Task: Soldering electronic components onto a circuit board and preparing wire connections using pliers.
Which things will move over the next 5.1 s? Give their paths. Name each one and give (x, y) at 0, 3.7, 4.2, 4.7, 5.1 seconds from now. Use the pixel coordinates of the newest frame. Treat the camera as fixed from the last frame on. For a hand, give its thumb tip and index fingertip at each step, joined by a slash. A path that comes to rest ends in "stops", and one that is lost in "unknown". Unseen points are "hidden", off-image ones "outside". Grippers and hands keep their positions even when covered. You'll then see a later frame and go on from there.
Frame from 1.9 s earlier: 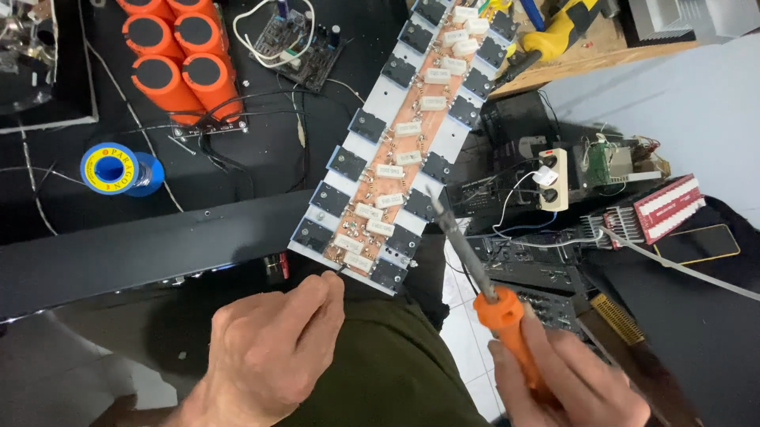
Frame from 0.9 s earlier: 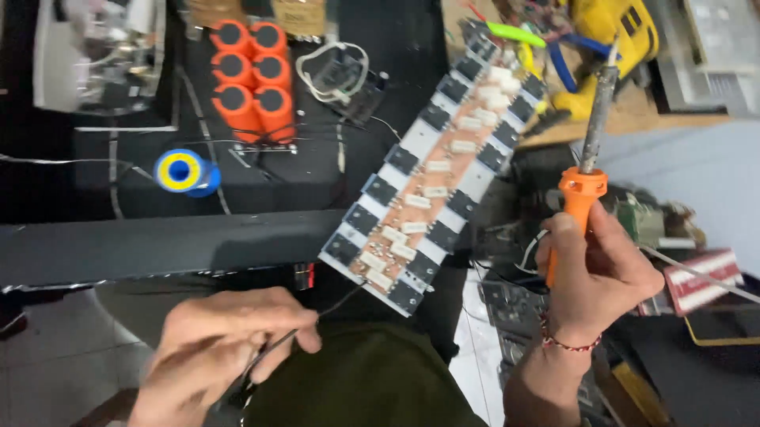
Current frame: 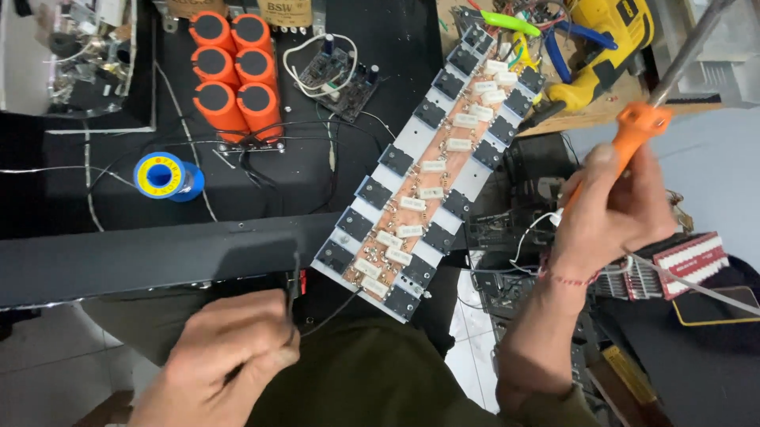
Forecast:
orange soldering iron: (641, 122) outside stops
green-handled wire cutters: hidden (508, 16) outside (510, 228) (450, 336)
black wire: (311, 331) hidden hidden hidden (342, 265)
left hand: (287, 337)/(268, 364) (141, 214)/(151, 243) (299, 219)/(304, 191) (327, 224)/(336, 186) (333, 291)/(322, 252)
right hand: (616, 142)/(597, 150) (589, 5)/(565, 18) (549, 1)/outside (484, 272)/(457, 206) (428, 378)/(423, 277)

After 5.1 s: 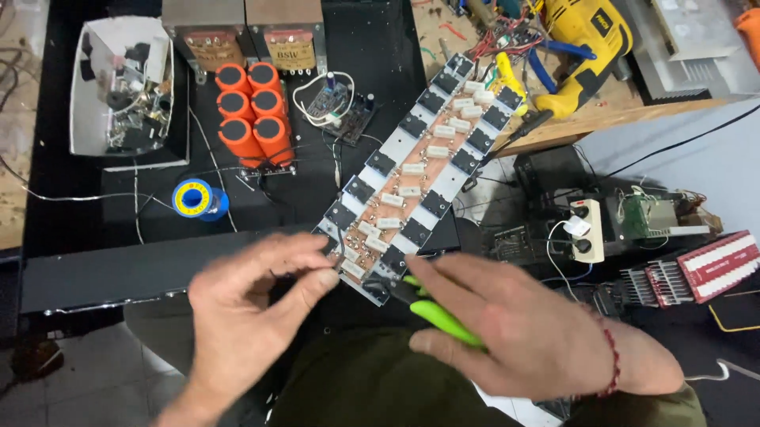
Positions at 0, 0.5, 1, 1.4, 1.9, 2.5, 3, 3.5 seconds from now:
green-handled wire cutters: (430, 305) (418, 334) (413, 334) (409, 331) (404, 326) (445, 219) (448, 222) (432, 234)
black wire: (340, 251) (359, 267) (366, 270) (366, 265) (360, 263) (392, 203) (384, 222) (376, 245)
left hand: (335, 276)/(323, 242) (360, 302)/(341, 266) (363, 308)/(350, 274) (363, 304)/(350, 270) (327, 285)/(323, 232) (388, 189)/(392, 158) (345, 248)/(354, 237) (343, 239)/(305, 188)
right hand: (416, 345)/(409, 261) (396, 358)/(400, 286) (391, 359)/(394, 288) (389, 354)/(394, 288) (380, 342)/(392, 287) (429, 223)/(442, 193) (446, 220)/(453, 192) (430, 229)/(431, 198)

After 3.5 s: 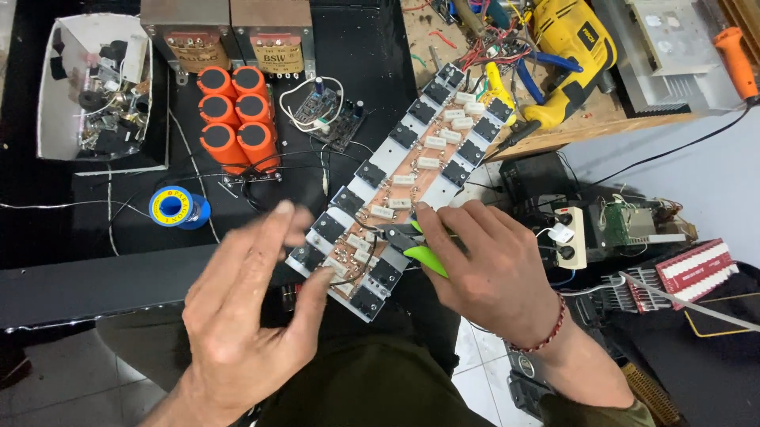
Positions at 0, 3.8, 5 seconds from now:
green-handled wire cutters: (418, 247) (498, 95) (498, 95)
tangle of red and brown wires: hidden (485, 32) outside
left hand: (325, 257)/(285, 207) (262, 116)/(253, 77) outside
right hand: (416, 243)/(418, 212) outside outside

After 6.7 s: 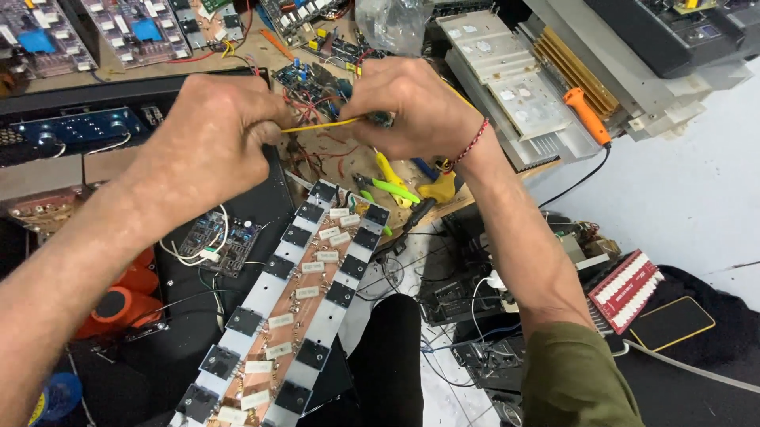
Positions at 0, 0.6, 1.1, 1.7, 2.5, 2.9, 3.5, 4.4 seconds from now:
green-handled wire cutters: (384, 192) (384, 192) (384, 192) (376, 195) (359, 138) (357, 137) (352, 139) (330, 133)
yellow wire: (321, 126) (353, 176) (284, 138) (280, 122) (306, 125) (313, 132) (308, 140) (275, 145)
blue wire: hidden hidden (332, 55) (349, 81) (358, 81) (351, 91) (343, 100) hidden
left hand: (265, 125)/(293, 130) (370, 154)/(355, 152) (289, 100)/(303, 88) (284, 98)/(291, 85) (308, 101)/(313, 87) (318, 110)/(320, 95) (311, 118)/(317, 104) (276, 113)/(284, 102)
right hand: (349, 119)/(342, 127) (337, 134)/(315, 77) (388, 131)/(378, 124) (380, 193)/(380, 186) (351, 131)/(353, 152) (346, 130)/(344, 154) (339, 126)/(340, 155) (311, 142)/(334, 152)

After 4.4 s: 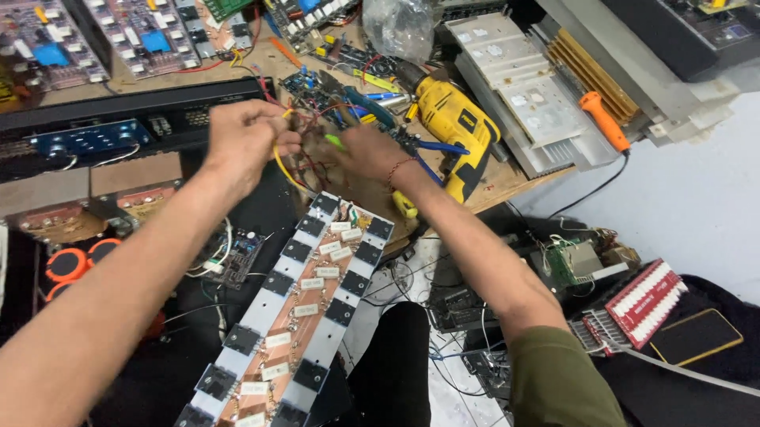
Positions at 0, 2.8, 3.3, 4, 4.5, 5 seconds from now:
green-handled wire cutters: (336, 141) (333, 159) stops
yellow wire: (279, 157) hidden hidden (155, 318) (119, 373) (91, 421)
red and black scissors: hidden (328, 199) (324, 205) (421, 108) (222, 303) (214, 303)
right hand: (316, 152)/(340, 161) (378, 108)/(382, 110) (335, 198)/(342, 184) (426, 118)/(395, 102) (153, 403)/(173, 314) (171, 372)/(165, 320)

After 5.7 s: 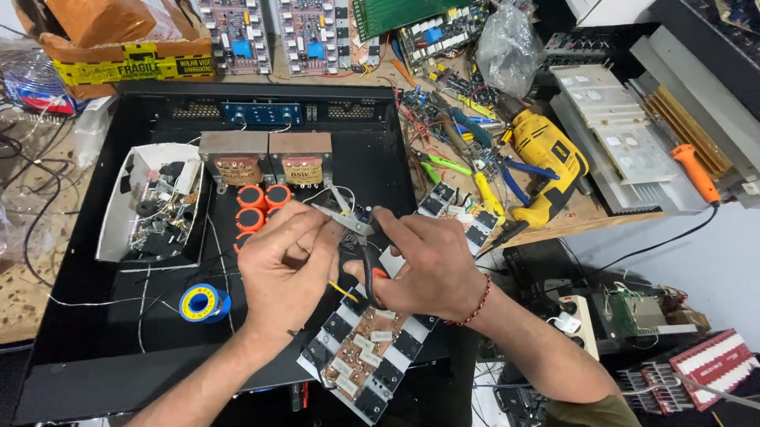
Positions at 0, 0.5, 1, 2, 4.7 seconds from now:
orange soldering iron: (683, 154) (683, 154) (683, 154) (683, 154) (596, 207)
yellow wire: (329, 278) (308, 301) (321, 288) (299, 293) (414, 282)
red and black scissors: (363, 237) (365, 237) (388, 220) (462, 178) (461, 178)
left hand: (330, 227)/(341, 216) (336, 237)/(346, 240) (341, 216)/(364, 214) (345, 234)/(356, 235) unknown
right hand: (357, 260)/(370, 218) (373, 261)/(375, 217) (381, 238)/(384, 221) (466, 177)/(462, 182) (598, 234)/(603, 227)

